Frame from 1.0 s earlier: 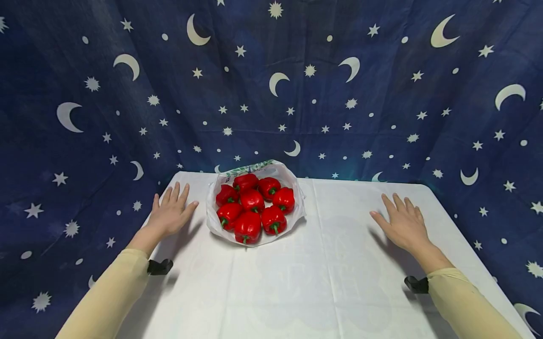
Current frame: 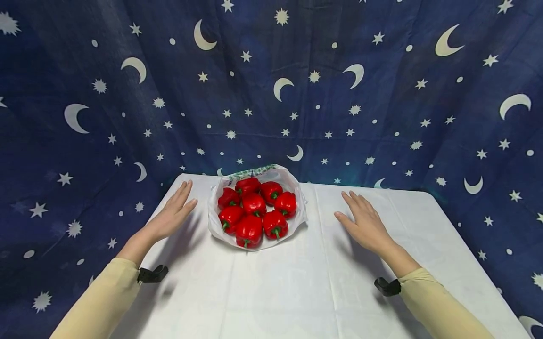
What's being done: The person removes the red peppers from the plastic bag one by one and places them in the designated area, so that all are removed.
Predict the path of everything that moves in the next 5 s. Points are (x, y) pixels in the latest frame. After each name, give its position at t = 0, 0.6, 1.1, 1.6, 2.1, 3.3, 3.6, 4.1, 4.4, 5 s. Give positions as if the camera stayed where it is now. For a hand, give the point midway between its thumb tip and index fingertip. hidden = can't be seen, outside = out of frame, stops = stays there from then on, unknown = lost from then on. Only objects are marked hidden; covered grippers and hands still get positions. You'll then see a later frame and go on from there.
left hand: (193, 191) (202, 195) (207, 201) (215, 200) stops
right hand: (343, 203) (314, 206) (291, 209) (280, 210) (280, 217) stops

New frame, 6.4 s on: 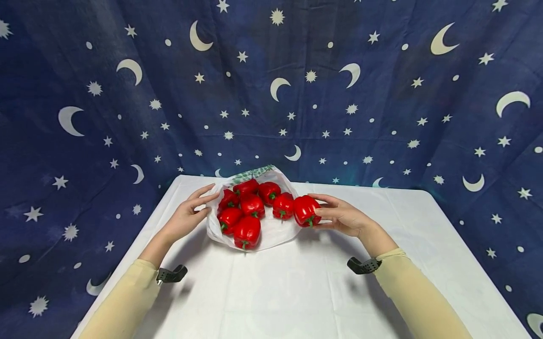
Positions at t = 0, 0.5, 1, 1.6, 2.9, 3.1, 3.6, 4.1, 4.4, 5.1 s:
red bell pepper: (306, 211) (329, 201) (333, 199) (330, 199) stops
right hand: (313, 204) (337, 195) (340, 193) (336, 192) (342, 187) (347, 186) (349, 175) (338, 177) (320, 184) (283, 215)

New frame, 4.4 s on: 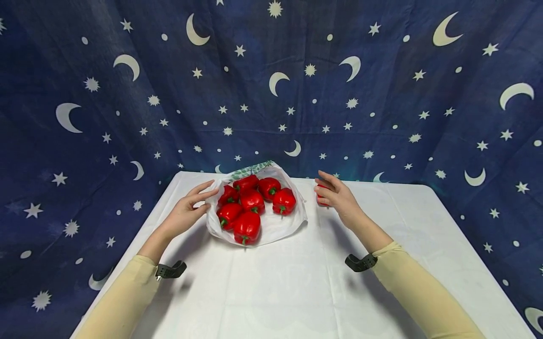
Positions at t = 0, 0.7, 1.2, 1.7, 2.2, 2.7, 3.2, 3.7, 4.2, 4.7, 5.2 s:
red bell pepper: (247, 228) (247, 228) (247, 228) (247, 228) (247, 228) (247, 228) (247, 227) (247, 228) (247, 228) (252, 228) (263, 223)
right hand: (319, 179) (283, 211) (266, 217) (261, 220) (257, 218) (254, 220) (253, 222) (252, 225) (252, 225) (257, 223) (268, 216)

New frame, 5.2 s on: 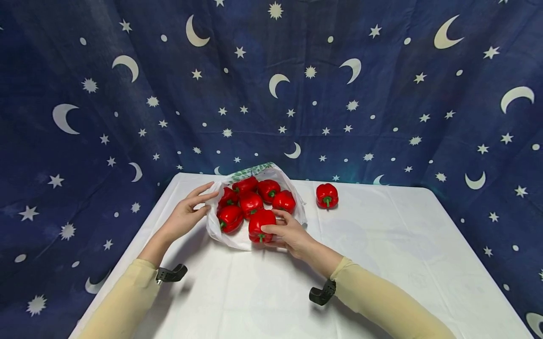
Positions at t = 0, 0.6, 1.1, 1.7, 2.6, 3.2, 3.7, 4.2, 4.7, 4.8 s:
red bell pepper: (262, 226) (276, 220) (291, 214) (323, 200) (359, 188) (359, 193) (357, 197) stops
right hand: (268, 218) (283, 212) (298, 207) (331, 193) (368, 180) (367, 186) stops

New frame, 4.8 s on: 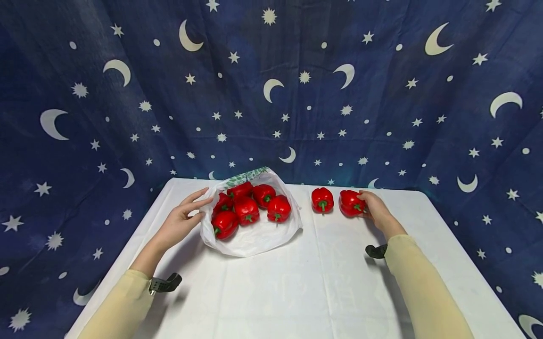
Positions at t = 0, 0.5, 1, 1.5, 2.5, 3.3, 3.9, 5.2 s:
right hand: (362, 194) (361, 196) (374, 187) (363, 181) (312, 196) (272, 208) (259, 199) (244, 205)

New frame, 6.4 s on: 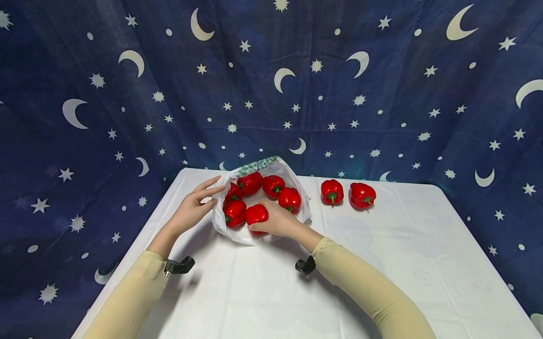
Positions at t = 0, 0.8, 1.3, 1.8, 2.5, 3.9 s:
red bell pepper: (257, 218) (259, 219) (259, 218) (259, 218) (277, 215) (386, 190)
right hand: (255, 215) (260, 211) (258, 211) (259, 211) (278, 207) (394, 180)

